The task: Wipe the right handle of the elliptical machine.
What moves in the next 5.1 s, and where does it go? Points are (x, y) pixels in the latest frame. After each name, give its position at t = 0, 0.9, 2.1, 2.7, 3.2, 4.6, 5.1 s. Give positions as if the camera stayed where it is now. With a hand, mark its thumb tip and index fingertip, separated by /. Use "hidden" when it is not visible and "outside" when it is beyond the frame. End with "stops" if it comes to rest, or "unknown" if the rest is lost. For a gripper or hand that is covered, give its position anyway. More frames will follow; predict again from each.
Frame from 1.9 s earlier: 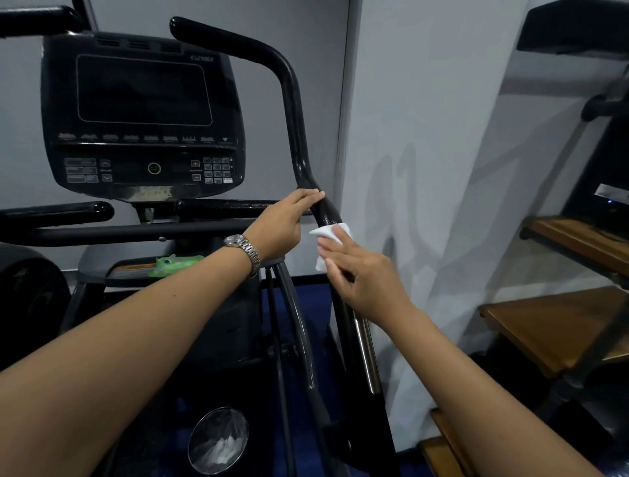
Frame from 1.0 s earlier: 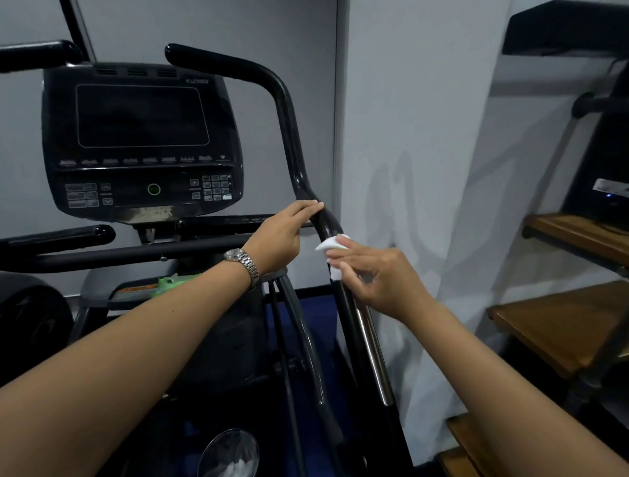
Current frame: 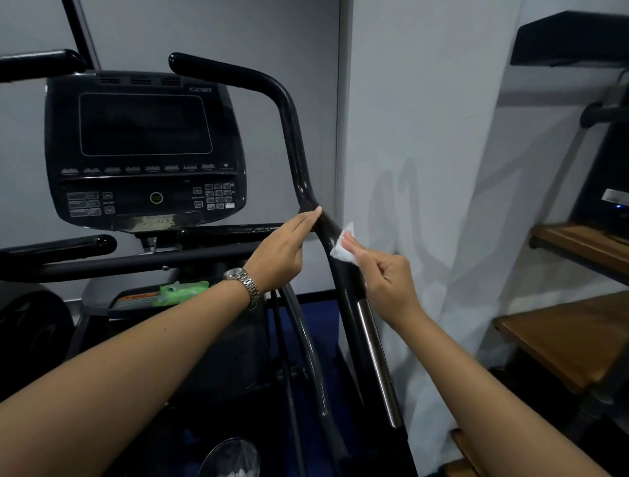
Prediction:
white wet wipe: (344, 246) (327, 225) (349, 195) (332, 220) (313, 227) (313, 226) (308, 219)
left hand: (296, 240)/(318, 205) (275, 235)/(286, 204) (346, 193)/(341, 198) (323, 209)/(328, 211) (281, 209)/(290, 210) (281, 212)/(288, 217) (239, 242)/(228, 225)
right hand: (356, 242)/(340, 259) (332, 213)/(326, 234) (346, 178)/(350, 171) (345, 231)/(336, 218) (329, 226)/(316, 228) (334, 199)/(318, 223) (323, 199)/(309, 223)

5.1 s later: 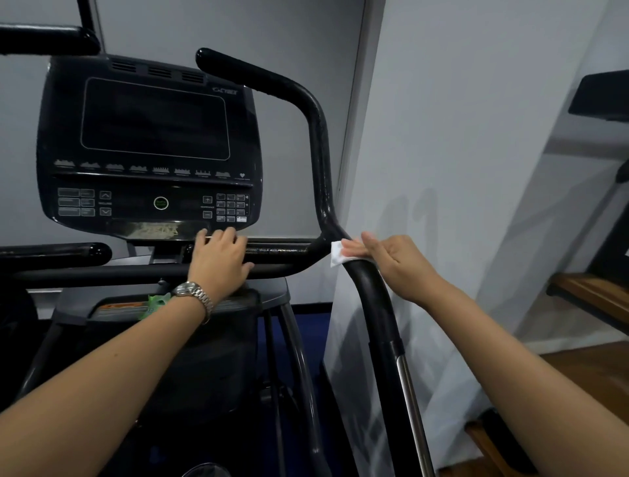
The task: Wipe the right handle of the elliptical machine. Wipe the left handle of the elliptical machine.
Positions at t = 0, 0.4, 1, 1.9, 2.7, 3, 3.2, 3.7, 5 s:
white wet wipe: (341, 254) (336, 243) (337, 241) (330, 223) (323, 249) (331, 261) (344, 278) (345, 257) (270, 285)
left hand: (252, 265)/(240, 244) (254, 259)/(240, 239) (254, 259)/(240, 239) (254, 259)/(239, 240) (252, 260)/(238, 243) (253, 259)/(238, 242) (252, 259)/(238, 243) (251, 259)/(237, 245) (273, 305)/(266, 293)
right hand: (362, 235)/(340, 257) (355, 229)/(345, 257) (360, 225)/(341, 244) (336, 221)/(362, 247) (316, 231)/(329, 256) (324, 240)/(330, 261) (335, 270)/(346, 280) (356, 310)/(362, 306) (271, 274)/(273, 273)

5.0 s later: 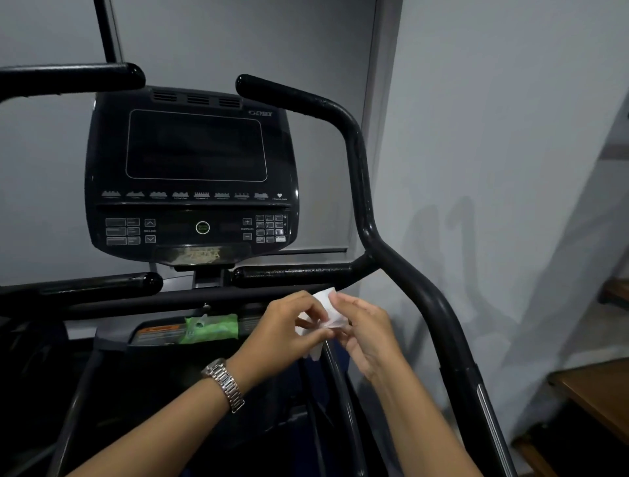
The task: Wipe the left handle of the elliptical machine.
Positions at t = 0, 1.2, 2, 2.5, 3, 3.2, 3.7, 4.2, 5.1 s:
white wet wipe: (328, 310) (308, 350) (308, 353) (298, 334) (291, 319) (273, 312) (260, 274) (276, 270) (271, 283)
left hand: (335, 332)/(326, 319) (280, 316)/(287, 310) (288, 307)/(284, 314) (290, 328)/(291, 310) (281, 298)/(282, 301) (263, 286)/(264, 280) (231, 269)/(236, 267) (231, 264)/(234, 269) (238, 269)/(239, 265)
right hand: (328, 298)/(328, 297) (316, 317)/(302, 332) (314, 360)/(313, 322) (307, 329)/(311, 300) (295, 306)/(297, 301) (278, 303)/(279, 299) (268, 300)/(249, 274) (268, 282)/(269, 274) (273, 300)/(261, 291)

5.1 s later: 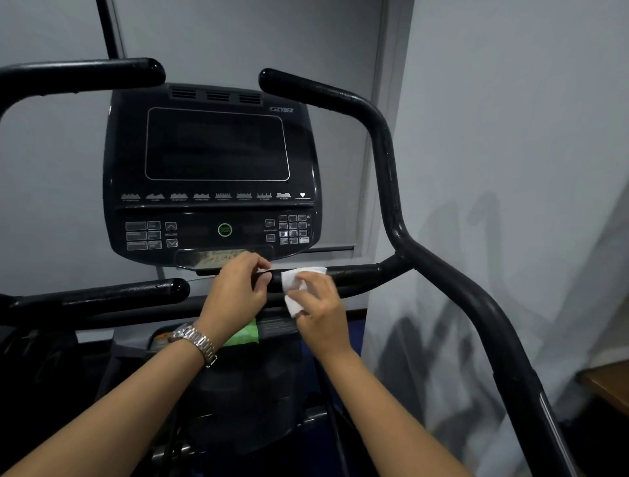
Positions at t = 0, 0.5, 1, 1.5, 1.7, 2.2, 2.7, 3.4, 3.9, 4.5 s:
white wet wipe: (301, 286) (314, 280) (340, 276) (366, 265) (360, 268) (358, 267) (305, 278) (352, 268) (360, 226) (400, 239)
left hand: (268, 273)/(269, 269) (267, 275)/(278, 272) (269, 275)/(278, 273) (270, 276)/(278, 274) (271, 275)/(278, 275) (270, 274)/(278, 275) (254, 271)/(278, 272) (254, 260)/(279, 267) (324, 252)/(341, 251) (365, 281)/(374, 274)
right hand: (303, 304)/(291, 296) (321, 291)/(308, 293) (351, 302)/(333, 286) (370, 284)/(357, 263) (365, 288)/(349, 266) (358, 293)/(348, 259) (311, 307)/(293, 291) (358, 295)/(343, 289) (384, 226)/(364, 238) (418, 231)/(391, 244)

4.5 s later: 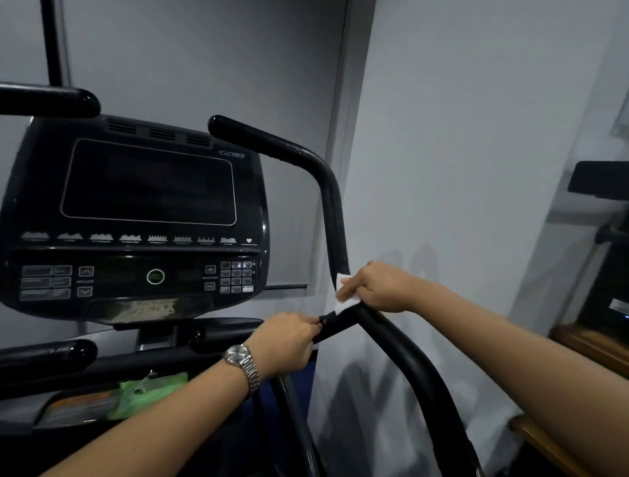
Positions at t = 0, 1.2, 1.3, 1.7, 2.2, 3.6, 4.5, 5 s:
white wet wipe: (345, 293) (356, 279) (357, 281) (357, 275) (349, 249) (329, 241) (327, 232) (323, 226)
left hand: (309, 338)/(319, 328) (317, 333)/(322, 325) (318, 332)/(323, 324) (317, 334)/(322, 326) (319, 330)/(321, 325) (234, 174)/(235, 127) stops
right hand: (363, 286)/(337, 298) (354, 276)/(350, 301) (355, 280)/(353, 303) (348, 262)/(363, 290) (347, 240)/(330, 248) (330, 260)/(318, 253) (328, 243)/(320, 245) (323, 248)/(317, 246)

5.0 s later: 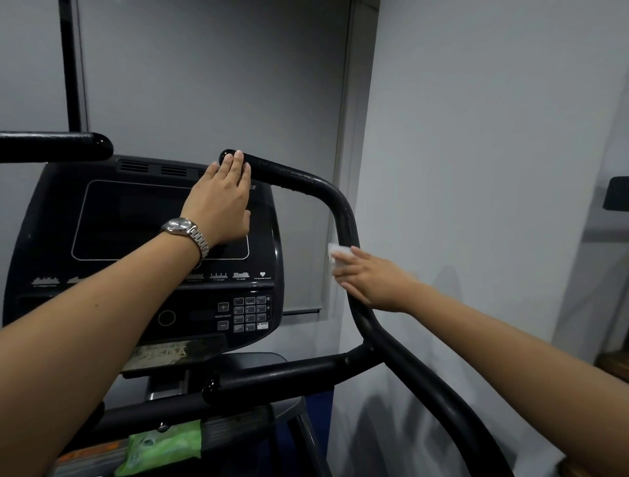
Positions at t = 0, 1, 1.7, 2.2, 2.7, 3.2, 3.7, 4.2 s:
white wet wipe: (339, 257) (353, 266) (347, 223) (343, 213) (340, 211) (335, 205) (332, 197) (322, 177)
right hand: (341, 281)/(334, 277) (351, 262)/(359, 267) (351, 213)/(344, 228) (356, 227)/(346, 204) (352, 233)/(331, 218) (345, 228)/(325, 207) (345, 219)/(330, 194) (330, 192)/(315, 178)

